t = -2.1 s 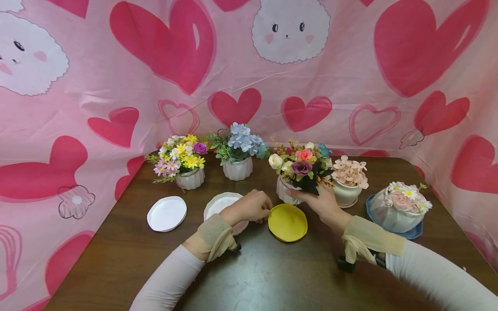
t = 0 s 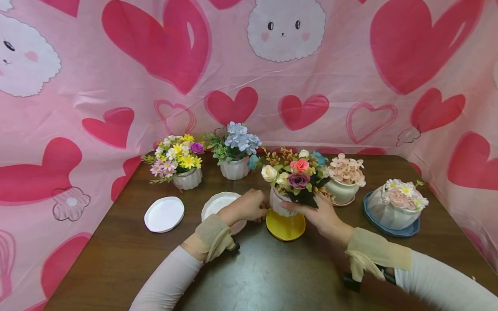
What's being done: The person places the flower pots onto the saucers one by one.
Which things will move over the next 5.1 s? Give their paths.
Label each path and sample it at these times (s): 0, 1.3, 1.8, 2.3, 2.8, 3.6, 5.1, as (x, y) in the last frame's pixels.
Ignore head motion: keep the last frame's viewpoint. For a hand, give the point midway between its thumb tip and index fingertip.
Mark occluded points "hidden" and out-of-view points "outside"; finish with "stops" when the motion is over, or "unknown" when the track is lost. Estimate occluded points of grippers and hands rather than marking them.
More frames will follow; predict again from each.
white pot of multicolored roses: (289, 186) (291, 193) (291, 197) (289, 198) (288, 200) (288, 202) (286, 205)
right hand: (290, 193) (293, 202) (292, 205) (292, 207) (291, 207) (291, 208) (288, 213)

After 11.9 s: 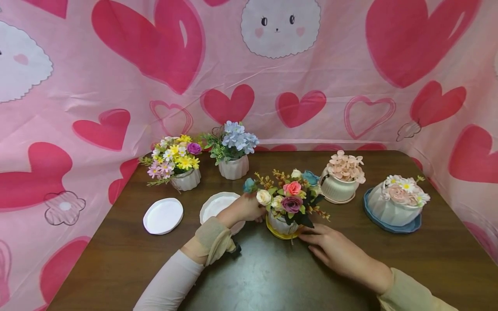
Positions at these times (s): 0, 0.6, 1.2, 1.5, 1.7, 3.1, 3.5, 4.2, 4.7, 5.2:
white pot of multicolored roses: (285, 206) (288, 197) (290, 181) (290, 176) (291, 173) (291, 169) stops
yellow saucer: (286, 221) (287, 213) (288, 199) (289, 194) (290, 191) stops
left hand: (268, 212) (270, 206) (273, 191) (273, 187) (274, 184) (264, 185) (249, 185) (224, 175) (221, 167) (225, 163)
right hand: (304, 246) (310, 233) (311, 213) (311, 206) (312, 203) (301, 211) (274, 228) (245, 243) (243, 243) (249, 244)

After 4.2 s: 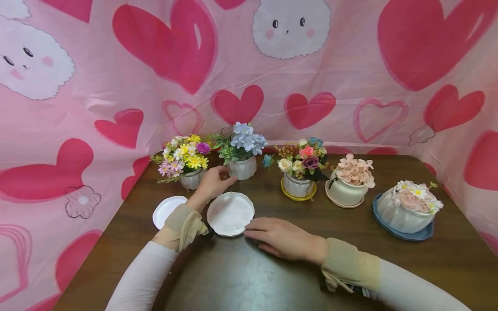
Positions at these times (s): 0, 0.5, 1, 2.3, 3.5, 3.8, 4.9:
large white scalloped saucer: (231, 214) (232, 215) (236, 217) (252, 221) stops
left hand: (231, 175) (229, 168) (233, 163) (242, 160) stops
right hand: (251, 243) (248, 243) (255, 244) (275, 247) stops

